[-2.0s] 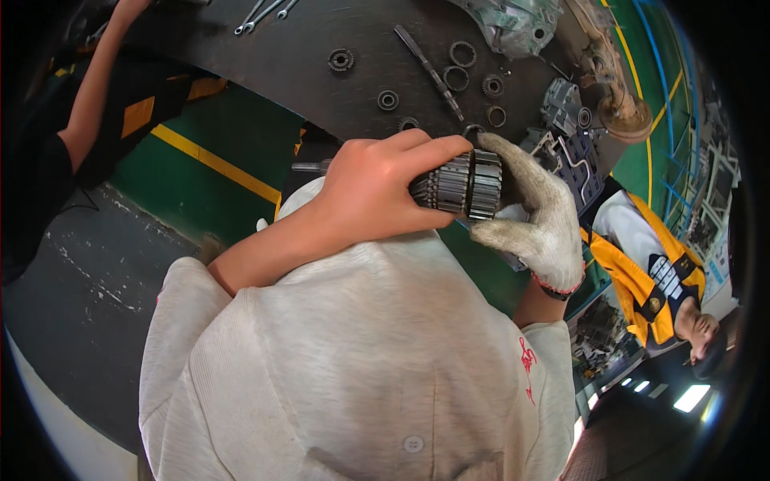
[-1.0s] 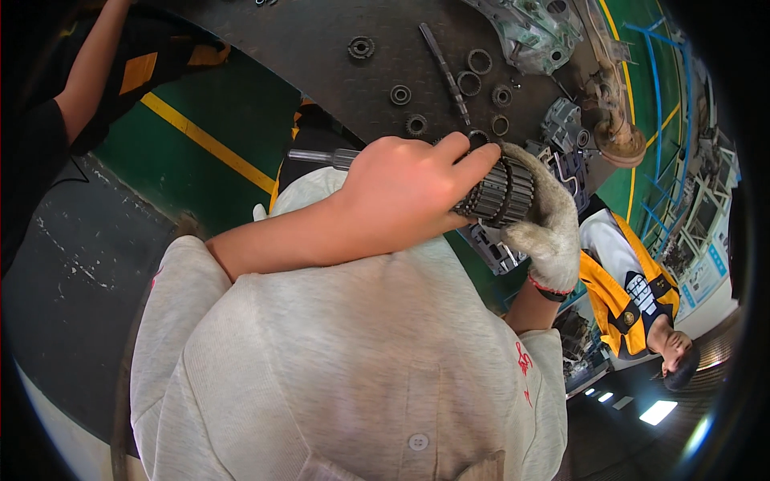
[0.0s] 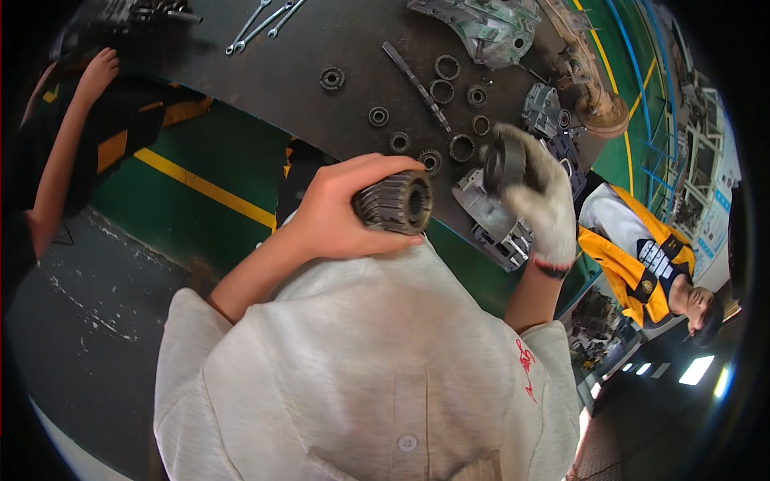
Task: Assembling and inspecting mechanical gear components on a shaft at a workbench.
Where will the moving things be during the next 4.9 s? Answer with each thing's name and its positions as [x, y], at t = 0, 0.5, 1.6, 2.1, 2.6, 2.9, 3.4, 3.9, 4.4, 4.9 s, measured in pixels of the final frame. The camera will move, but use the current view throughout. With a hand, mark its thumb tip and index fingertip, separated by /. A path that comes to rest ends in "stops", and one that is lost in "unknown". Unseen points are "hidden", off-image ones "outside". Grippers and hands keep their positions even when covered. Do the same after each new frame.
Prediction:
gear cluster on shaft: [392, 203] [384, 197] [397, 181] [426, 168] [444, 186] [440, 189] [416, 195] [416, 238] [402, 254] [391, 240]
splined synchronizer hub: [503, 166] [469, 132] [466, 125] stops
helical gear with polished cone: [476, 96] [476, 96] [478, 94] [518, 119] [521, 175] [499, 192] [517, 204] [469, 265] [443, 276] [467, 247]
left hand: [410, 243]/[417, 169] [393, 245]/[402, 161] [413, 224]/[407, 149] [443, 209]/[442, 141] [466, 225]/[470, 147] [449, 223]/[463, 143] [443, 234]/[438, 153] [433, 273]/[448, 192] [404, 283]/[434, 206] [385, 275]/[412, 200]
right hand: [503, 196]/[499, 135] [457, 138]/[473, 128] [463, 102]/[477, 85] [517, 130]/[527, 111] [500, 208]/[532, 166] [481, 234]/[518, 178] [483, 239]/[591, 153] [468, 287]/[489, 173] [421, 319]/[465, 192] [450, 276]/[483, 193]

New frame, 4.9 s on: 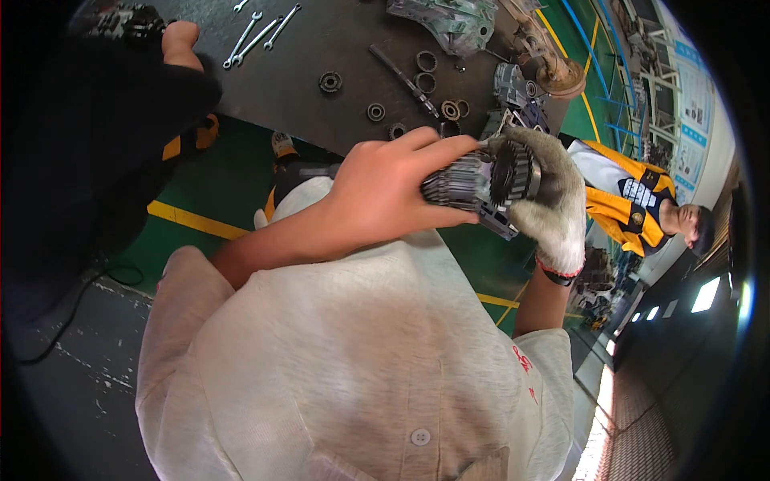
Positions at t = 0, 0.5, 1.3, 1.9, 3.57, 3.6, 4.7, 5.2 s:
gear cluster on shaft: [455, 183] [370, 177] [396, 170] [385, 166] [390, 154] [397, 154] [381, 176] [352, 167]
helical gear with polished cone: [515, 172] [410, 151] [424, 157] stops
small splined hub: [330, 83] [330, 83] [330, 83] [330, 83] [439, 142] [443, 144] [406, 128] [374, 136]
small brownish metal ring: hidden hidden hidden [432, 155] [403, 106] stops
left hand: [452, 217]/[468, 145] [390, 210]/[381, 150] [412, 201]/[405, 148] [406, 197]/[399, 145] [413, 178]/[399, 126] [418, 180]/[405, 127] [402, 199]/[386, 151] [362, 186]/[357, 148]
right hand: [507, 200]/[512, 136] [402, 161]/[420, 147] [411, 163]/[427, 140] [435, 169]/[430, 134] [444, 151]/[425, 112] [448, 155]/[429, 115] [391, 137]/[401, 118] [369, 143]/[377, 125]

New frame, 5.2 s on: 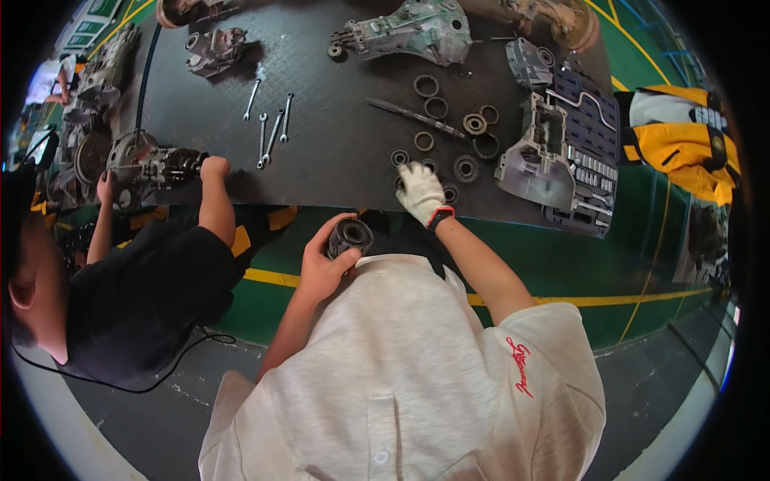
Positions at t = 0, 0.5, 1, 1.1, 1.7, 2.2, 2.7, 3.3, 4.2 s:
gear cluster on shaft: [350, 237] [349, 222] [442, 214] [464, 213] [498, 223] [500, 222] [477, 237] [430, 249] [415, 236]
small helical gear: [428, 166] [431, 170] [508, 192] [536, 212] [552, 230] [580, 221] [450, 177] [430, 169] [430, 172]
left hand: [361, 252]/[354, 217] [353, 220]/[360, 204] [460, 229]/[448, 195] [481, 235]/[468, 197] [518, 246]/[505, 192] [519, 244]/[509, 195] [496, 255]/[481, 212] [453, 262]/[427, 227] [439, 247]/[408, 211]
right hand: [406, 190]/[408, 169] [428, 180]/[418, 162] [501, 202]/[483, 164] [525, 226]/[508, 181] [541, 245]/[531, 196] [551, 231]/[573, 186] [442, 190]/[445, 166] [423, 174]/[420, 163] [426, 122]/[422, 114]

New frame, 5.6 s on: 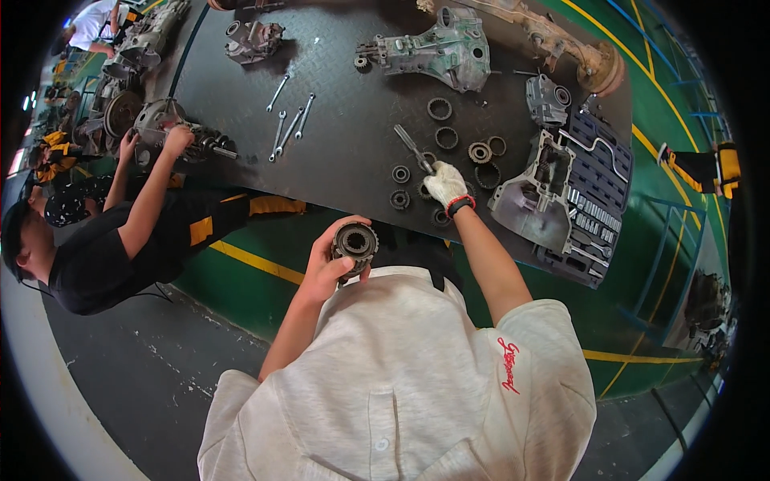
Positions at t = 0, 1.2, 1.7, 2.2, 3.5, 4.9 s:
gear cluster on shaft: [354, 244] [411, 259] [485, 265] [539, 266] [469, 250] [341, 239]
long splined steel shaft: [431, 171] [469, 360] [623, 331] [668, 301] [633, 262] [416, 169]
left hand: [352, 261]/[365, 222] [404, 291]/[439, 255] [491, 299]/[511, 255] [552, 296]/[551, 251] [472, 258]/[476, 238] [327, 236]/[357, 230]
right hand: [431, 177]/[434, 172] [562, 360]/[504, 360] [604, 287]/[571, 307] [643, 251]/[623, 277] [608, 243]/[598, 251] [415, 175]/[422, 176]

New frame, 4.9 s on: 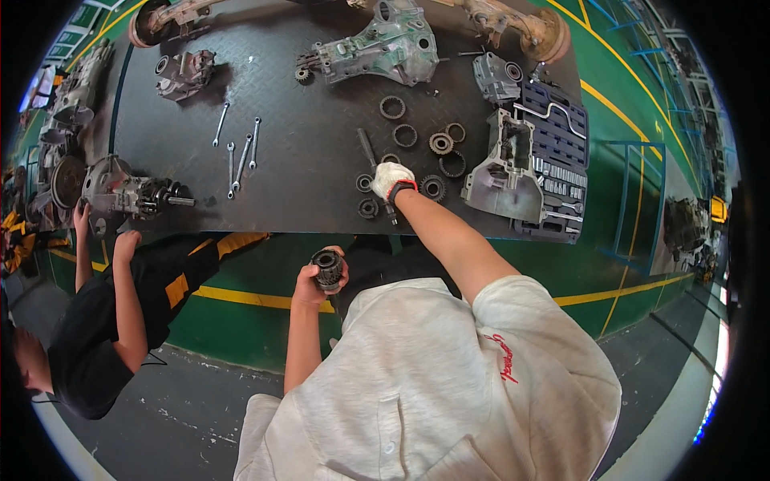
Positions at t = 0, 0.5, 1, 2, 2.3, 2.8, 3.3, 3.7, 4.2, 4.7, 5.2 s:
gear cluster on shaft: [326, 268] [352, 258] [434, 218] [447, 228] [410, 244] [390, 242] [392, 213] [387, 227] [381, 230] [372, 234] [368, 240]
splined synchronizer hub: [440, 143] [434, 141] [472, 201] [479, 211] [416, 149] [422, 152] [469, 170] [471, 171] [457, 191] [419, 147] [419, 156]
left hand: [312, 270]/[338, 254] [349, 255]/[364, 244] [454, 237]/[435, 204] [469, 253]/[445, 206] [437, 262]/[409, 229] [417, 253]/[390, 227] [412, 222]/[403, 197] [403, 233]/[397, 209] [398, 237]/[391, 214] [387, 239]/[381, 219] [382, 242]/[376, 224]
right hand: [377, 181]/[383, 178] [433, 151]/[429, 132] [479, 227]/[457, 170] [481, 227]/[468, 175] [407, 162]/[416, 136] [413, 167]/[424, 139] [480, 162]/[443, 139] [469, 146]/[436, 140] [442, 192]/[433, 178] [412, 156]/[416, 141] [424, 162]/[423, 145]

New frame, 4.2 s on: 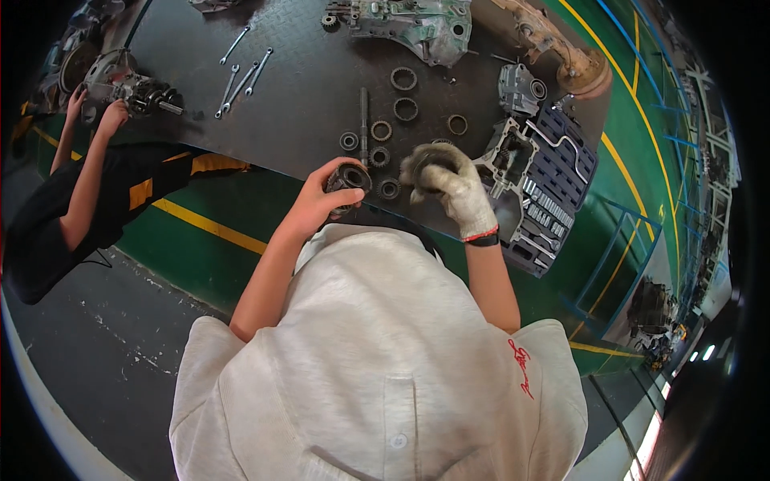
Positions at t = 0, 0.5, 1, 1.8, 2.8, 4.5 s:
gear cluster on shaft: [346, 184] [337, 186] [331, 191] [364, 205] [372, 205] [348, 210]
splined synchronizer hub: [433, 166] [418, 125] [415, 133] stops
large helical gear: [414, 168] [414, 168] [414, 168] [400, 185] [391, 190] [406, 183]
left hand: [361, 196]/[363, 174] [349, 195]/[352, 176] [343, 196]/[345, 178] [384, 232]/[370, 184] [391, 227]/[379, 178] [367, 233]/[361, 192]
right hand: [422, 169]/[418, 154] [410, 134]/[420, 122] [420, 143]/[426, 127] [404, 187]/[388, 164] [381, 193]/[389, 177] [408, 192]/[411, 170]

